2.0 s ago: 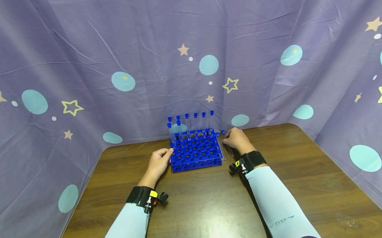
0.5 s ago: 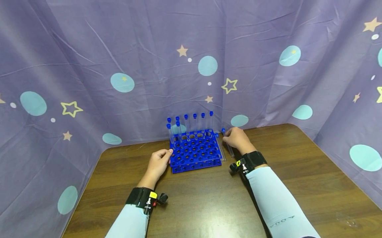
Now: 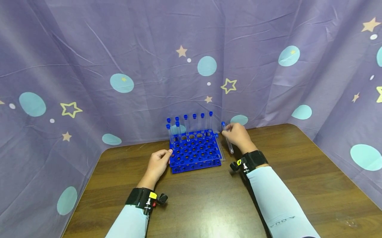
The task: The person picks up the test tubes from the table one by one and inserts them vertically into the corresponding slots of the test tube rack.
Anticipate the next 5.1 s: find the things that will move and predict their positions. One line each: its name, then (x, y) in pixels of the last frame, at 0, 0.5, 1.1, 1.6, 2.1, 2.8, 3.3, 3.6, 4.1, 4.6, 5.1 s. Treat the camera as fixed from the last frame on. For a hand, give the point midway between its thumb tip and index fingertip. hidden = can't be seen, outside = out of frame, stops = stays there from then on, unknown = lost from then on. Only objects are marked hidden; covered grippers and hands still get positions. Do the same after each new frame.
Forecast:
clear test tube with blue cap: (227, 138) (226, 129) (223, 117) (202, 121) (189, 126) (188, 135) stops
right hand: (221, 131) (221, 122) (217, 112) (198, 116) (184, 122) (182, 130) (182, 133) (184, 133) (197, 127) (209, 120) (219, 124)

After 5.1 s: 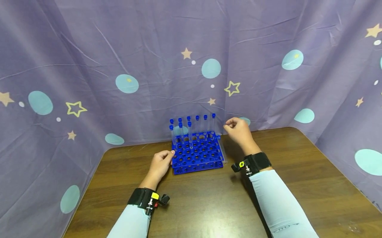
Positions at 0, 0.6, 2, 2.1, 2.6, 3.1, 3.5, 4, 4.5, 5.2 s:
clear test tube with blue cap: (223, 150) (223, 150) (228, 148) (228, 148) (228, 148) (228, 148) (228, 146) (227, 141) (226, 135) (226, 131)
right hand: (222, 126) (218, 137) (220, 143) (220, 143) (220, 143) (220, 143) (221, 141) (221, 135) (221, 128) (223, 125)

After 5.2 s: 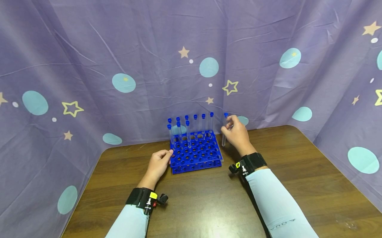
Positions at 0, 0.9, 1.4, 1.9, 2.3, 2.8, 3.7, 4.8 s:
clear test tube with blue cap: (224, 130) (225, 126) (226, 121) (214, 122) (205, 127) (199, 128) (197, 134) (197, 135)
right hand: (221, 124) (221, 120) (220, 115) (210, 117) (201, 123) (195, 124) (191, 131) (195, 130)

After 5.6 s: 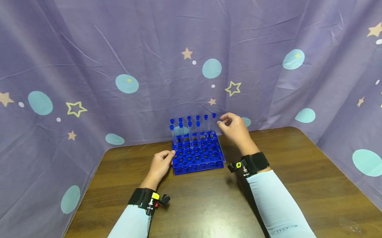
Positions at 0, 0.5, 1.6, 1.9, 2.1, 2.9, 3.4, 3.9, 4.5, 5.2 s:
clear test tube with blue cap: (222, 149) (222, 149) (222, 150) (223, 150) (224, 149) (225, 149) (224, 146) (222, 137) (220, 124) (209, 128)
right hand: (215, 121) (220, 125) (215, 143) (216, 144) (217, 145) (217, 145) (218, 140) (216, 130) (216, 118) (205, 124)

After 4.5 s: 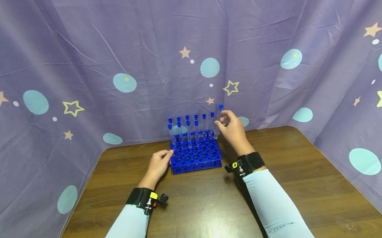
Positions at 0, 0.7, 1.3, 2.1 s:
clear test tube with blue cap: (218, 122) (207, 127) (205, 134) (205, 134)
right hand: (214, 118) (204, 123) (200, 129) (201, 131)

